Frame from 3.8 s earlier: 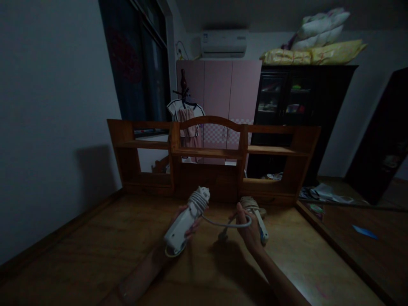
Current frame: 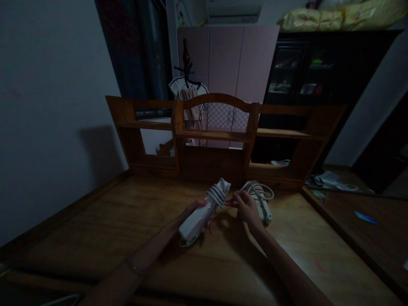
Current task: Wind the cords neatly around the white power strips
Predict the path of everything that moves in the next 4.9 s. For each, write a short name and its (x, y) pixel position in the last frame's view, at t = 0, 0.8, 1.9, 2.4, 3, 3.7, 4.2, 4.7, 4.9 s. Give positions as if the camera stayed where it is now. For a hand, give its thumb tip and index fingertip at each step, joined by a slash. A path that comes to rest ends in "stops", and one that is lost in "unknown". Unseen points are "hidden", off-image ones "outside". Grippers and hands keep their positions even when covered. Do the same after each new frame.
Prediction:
white power strip with grey-white cord: hidden hidden (204, 218) (204, 220) (185, 195) (204, 214) (203, 213) (195, 200) (191, 198)
right hand: (235, 194)/(234, 195) (254, 183)/(246, 187) (232, 207)/(227, 188) (247, 195)/(241, 176) (231, 201)/(221, 197) (230, 196)/(224, 200) (240, 188)/(233, 187) (252, 184)/(244, 182) (244, 189)/(243, 180)

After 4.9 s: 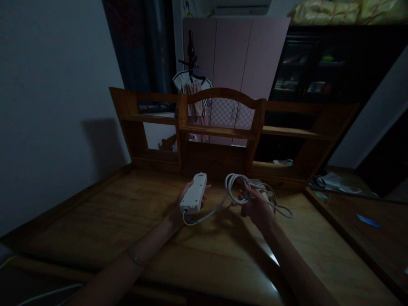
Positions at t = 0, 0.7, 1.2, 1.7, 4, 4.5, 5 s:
white power strip with grey-white cord: (194, 194) (196, 207) (194, 205) (193, 203) (177, 188) (175, 190) (171, 193)
left hand: (195, 182)/(208, 184) (206, 189)/(216, 193) unknown
right hand: (248, 187)/(247, 178) (248, 185)/(241, 178) (252, 183)/(244, 180) (226, 208)/(225, 212) (220, 145)/(219, 153) (205, 221)/(205, 201) (224, 236)/(221, 227)

